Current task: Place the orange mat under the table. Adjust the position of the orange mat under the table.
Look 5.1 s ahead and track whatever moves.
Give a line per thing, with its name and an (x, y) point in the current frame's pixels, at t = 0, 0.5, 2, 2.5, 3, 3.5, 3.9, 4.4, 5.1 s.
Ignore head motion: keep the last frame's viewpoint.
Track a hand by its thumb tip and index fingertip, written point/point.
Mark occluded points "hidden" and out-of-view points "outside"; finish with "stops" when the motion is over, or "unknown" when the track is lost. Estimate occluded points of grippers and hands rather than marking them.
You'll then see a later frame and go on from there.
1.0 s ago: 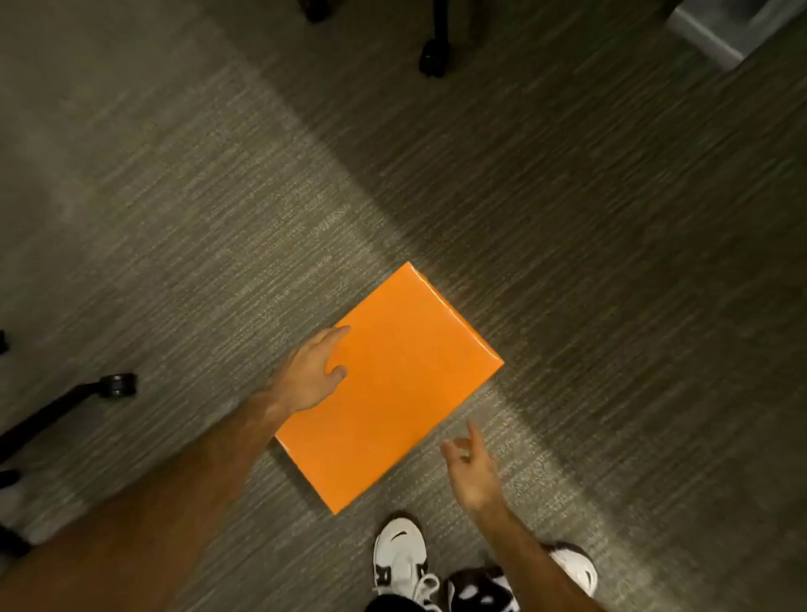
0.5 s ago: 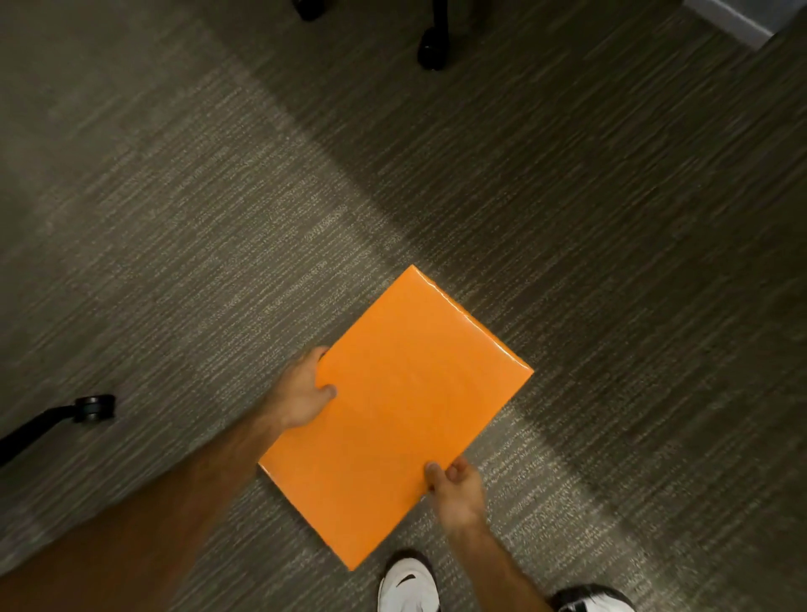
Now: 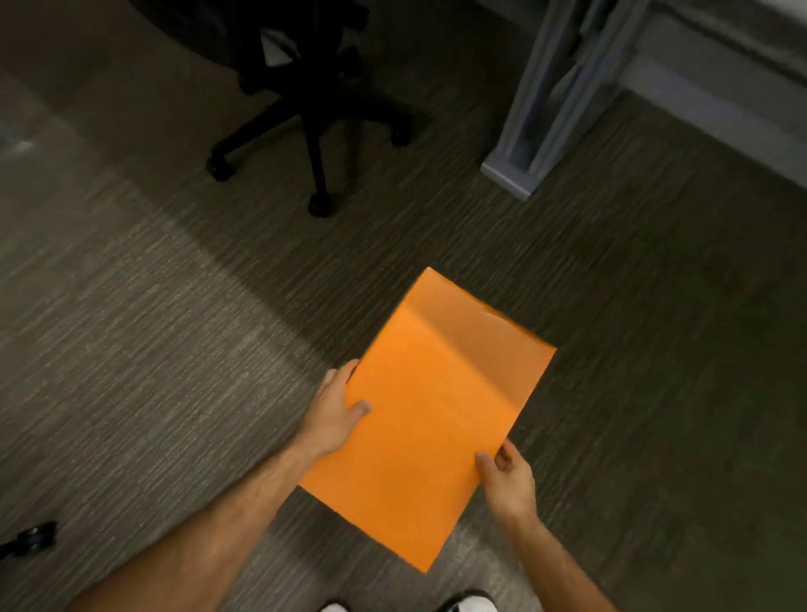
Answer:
orange box-shaped mat: (426, 414) (541, 305) (562, 259) (580, 231) (583, 228) (582, 232) (581, 233) (567, 219) (574, 207)
left hand: (370, 398)/(356, 358) (492, 301)/(481, 263) (525, 316)/(539, 274) (552, 275)/(565, 234) (558, 234)/(547, 206) (550, 237)/(536, 209) (548, 244)/(539, 207) (531, 229)/(520, 198) (540, 216)/(528, 187)
right hand: (479, 454)/(488, 439) (587, 351)/(603, 328) (522, 323)/(554, 294) (547, 284)/(579, 254) (563, 268)/(581, 247) (587, 266)/(615, 270) (580, 277)/(587, 284) (567, 262)/(593, 260) (576, 248)/(600, 247)

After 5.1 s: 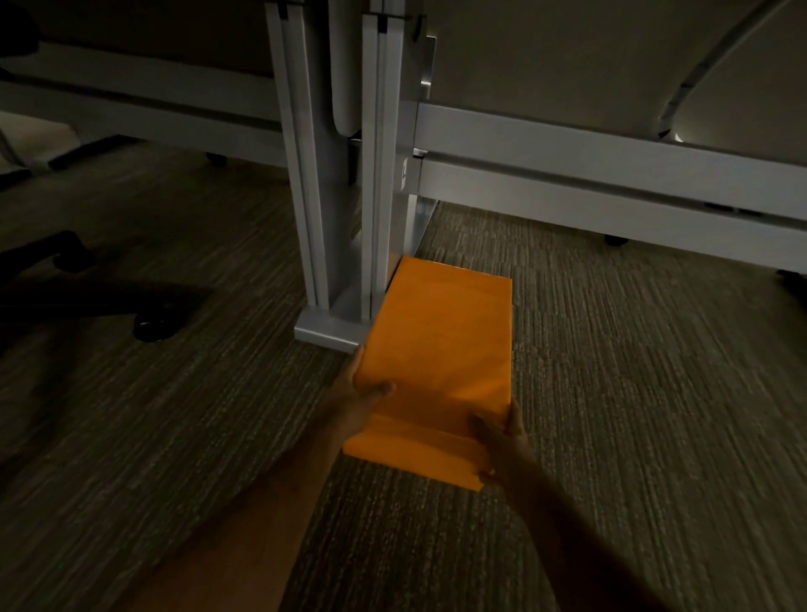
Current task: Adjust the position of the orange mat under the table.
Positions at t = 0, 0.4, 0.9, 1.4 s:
left hand: (395, 380)/(360, 341) (398, 399)/(395, 381) (420, 434)/(397, 388) (417, 426)/(402, 392)
right hand: (476, 415)/(508, 395) (472, 413)/(509, 395) (467, 459)/(491, 415) (476, 455)/(488, 406)

